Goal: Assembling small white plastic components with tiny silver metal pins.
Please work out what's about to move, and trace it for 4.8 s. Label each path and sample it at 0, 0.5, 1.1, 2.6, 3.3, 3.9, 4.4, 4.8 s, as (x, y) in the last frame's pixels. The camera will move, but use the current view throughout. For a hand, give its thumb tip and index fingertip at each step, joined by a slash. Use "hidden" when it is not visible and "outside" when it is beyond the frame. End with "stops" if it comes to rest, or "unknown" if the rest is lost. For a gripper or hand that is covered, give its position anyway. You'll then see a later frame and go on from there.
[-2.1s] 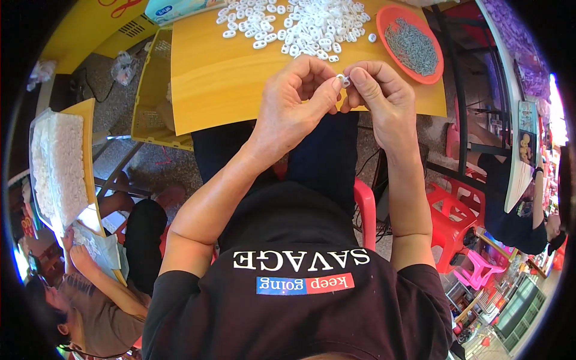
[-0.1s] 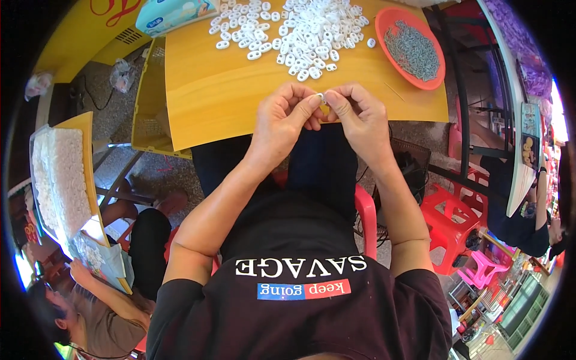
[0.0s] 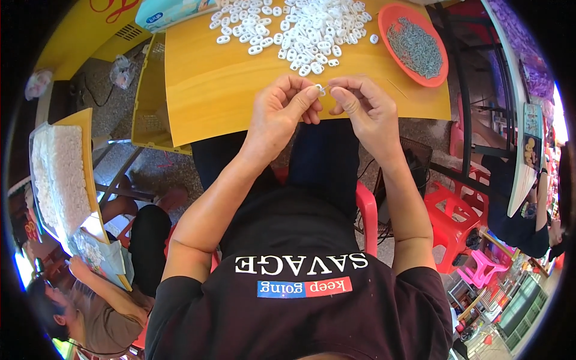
white oval plastic piece: (320, 90) (327, 91) (313, 79) (320, 73) (311, 72) (304, 78) (254, 95) (149, 96)
white oval plastic piece: (337, 51) (337, 51) (336, 49) (320, 70) (309, 70) (305, 74) (256, 91) (149, 95)
left hand: (316, 89)/(316, 92) (326, 93)/(325, 95) (309, 80)/(309, 79) (313, 76)/(314, 78) (299, 72)/(304, 76) (300, 82)/(317, 69) (251, 99)/(264, 84) (146, 95)/(137, 87)
right hand: (337, 90)/(334, 86) (334, 94)/(338, 94) (342, 51)/(350, 53) (329, 77)/(328, 62) (324, 78)/(317, 60) (321, 82)/(326, 42) (277, 97)/(282, 52) (337, 67)/(338, 61)

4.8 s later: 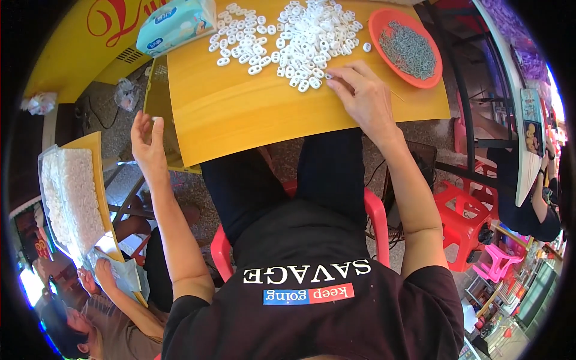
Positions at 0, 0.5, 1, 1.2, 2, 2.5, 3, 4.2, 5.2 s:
white oval plastic piece: (328, 76) (333, 86) (348, 85) (355, 93) (354, 95) (354, 95) (354, 96) hidden (339, 93)
left hand: (155, 118)/(145, 111) (294, 101)/(298, 92) (337, 91)/(340, 86) (344, 98)/(347, 95) (344, 102)/(348, 98) stops
right hand: (334, 80)/(335, 74) (338, 86)/(338, 83) (365, 71)/(364, 69) (393, 38)/(393, 36) (386, 29)/(390, 30) (389, 31)/(393, 29) (392, 32)/(391, 31) (390, 33)/(392, 31) (388, 65)/(376, 57)

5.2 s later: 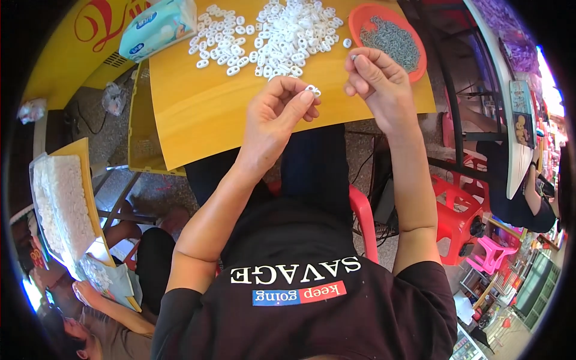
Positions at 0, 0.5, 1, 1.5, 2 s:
white oval plastic piece: (313, 90) (305, 94) (308, 95) (310, 96) (374, 70)
tiny silver metal pin: (354, 58) (392, 33) (400, 33) (396, 31) (388, 39)
right hand: (366, 59)/(353, 52) (398, 34)/(394, 33) (409, 39)/(401, 31) (402, 36)/(395, 29) (394, 42)/(390, 34)

